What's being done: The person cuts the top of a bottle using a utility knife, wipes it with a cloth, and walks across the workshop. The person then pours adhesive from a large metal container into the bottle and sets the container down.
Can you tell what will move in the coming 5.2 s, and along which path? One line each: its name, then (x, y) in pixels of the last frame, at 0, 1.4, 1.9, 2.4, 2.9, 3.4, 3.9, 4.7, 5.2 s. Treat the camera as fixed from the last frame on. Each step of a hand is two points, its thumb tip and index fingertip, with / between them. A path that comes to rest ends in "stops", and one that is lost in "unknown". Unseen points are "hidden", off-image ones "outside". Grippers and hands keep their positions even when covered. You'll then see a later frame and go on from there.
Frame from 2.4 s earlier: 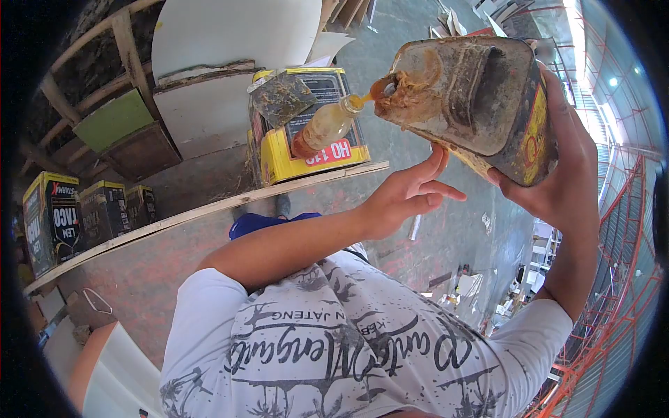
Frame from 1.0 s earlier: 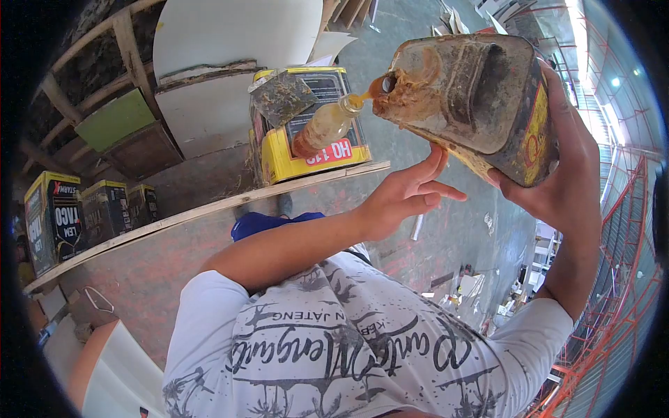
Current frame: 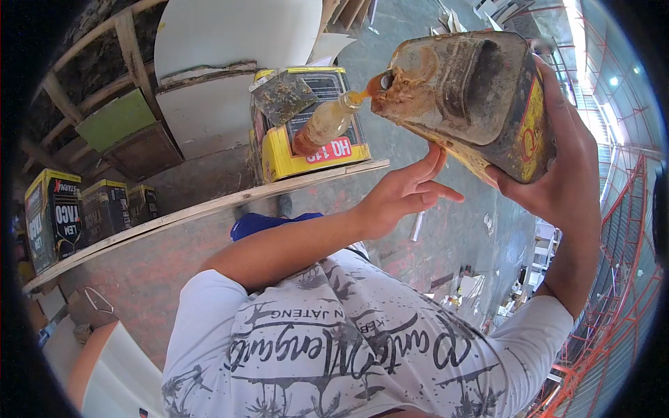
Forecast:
right hand: (501, 159)/(537, 54) (502, 160)/(528, 52) (506, 160)/(531, 52) (506, 161)/(532, 53) (504, 153)/(529, 46) (507, 156)/(530, 50) (511, 157)/(533, 51) (508, 157)/(531, 45) (506, 155)/(525, 42)

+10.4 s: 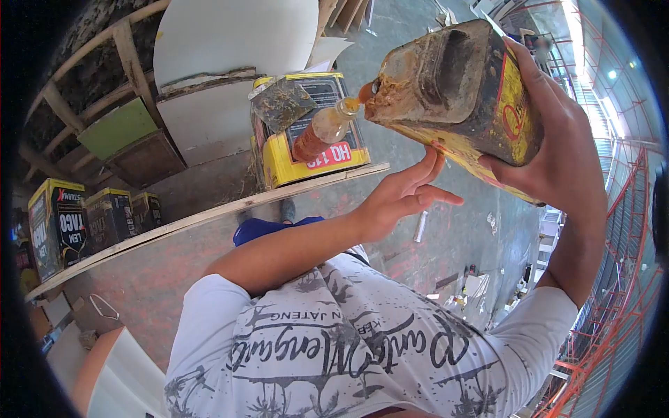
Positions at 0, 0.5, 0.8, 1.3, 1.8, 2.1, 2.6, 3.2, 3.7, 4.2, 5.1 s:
large yellow metal adhesive can: (461, 98) (460, 103) (455, 109) (446, 114) (448, 114) (454, 114) (456, 114) (463, 120) (477, 117) (493, 155) (423, 193)
left hand: (431, 202)/(440, 143) (426, 200)/(439, 145) (425, 198)/(431, 146) (418, 195)/(416, 145) (417, 189)/(413, 143) (421, 189)/(412, 140) (420, 178)/(408, 135) (422, 177)/(404, 125) (437, 177)/(409, 114) (332, 262)/(345, 236) (243, 98)/(235, 89)

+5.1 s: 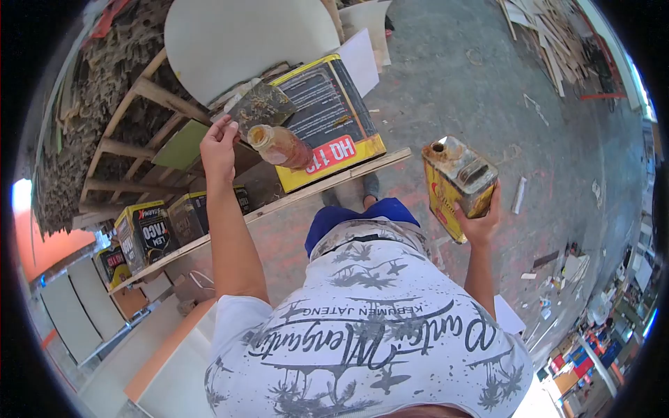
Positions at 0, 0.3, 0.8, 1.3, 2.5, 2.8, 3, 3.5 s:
large yellow metal adhesive can: (460, 185) (445, 189) (434, 263) (409, 319) (416, 232) (383, 204) (367, 203) (350, 202)
glue-stained square scraper sheet: (260, 109) (180, 127) (403, 247) (386, 292) (403, 216) (377, 193) (362, 194) (346, 200)
left hand: (233, 123)/(228, 115) (161, 154)/(150, 150) (376, 262)/(386, 261) (377, 297)/(387, 296) (393, 239)/(394, 238) (368, 220)/(370, 215) (352, 222)/(352, 215) (350, 248)/(346, 248)
right hand: (458, 204)/(498, 181) (446, 211)/(482, 177) (428, 264)/(473, 238) (404, 300)/(455, 290) (426, 287)/(447, 277) (417, 345)/(424, 342) (411, 358)/(415, 357) (424, 319)/(424, 315)

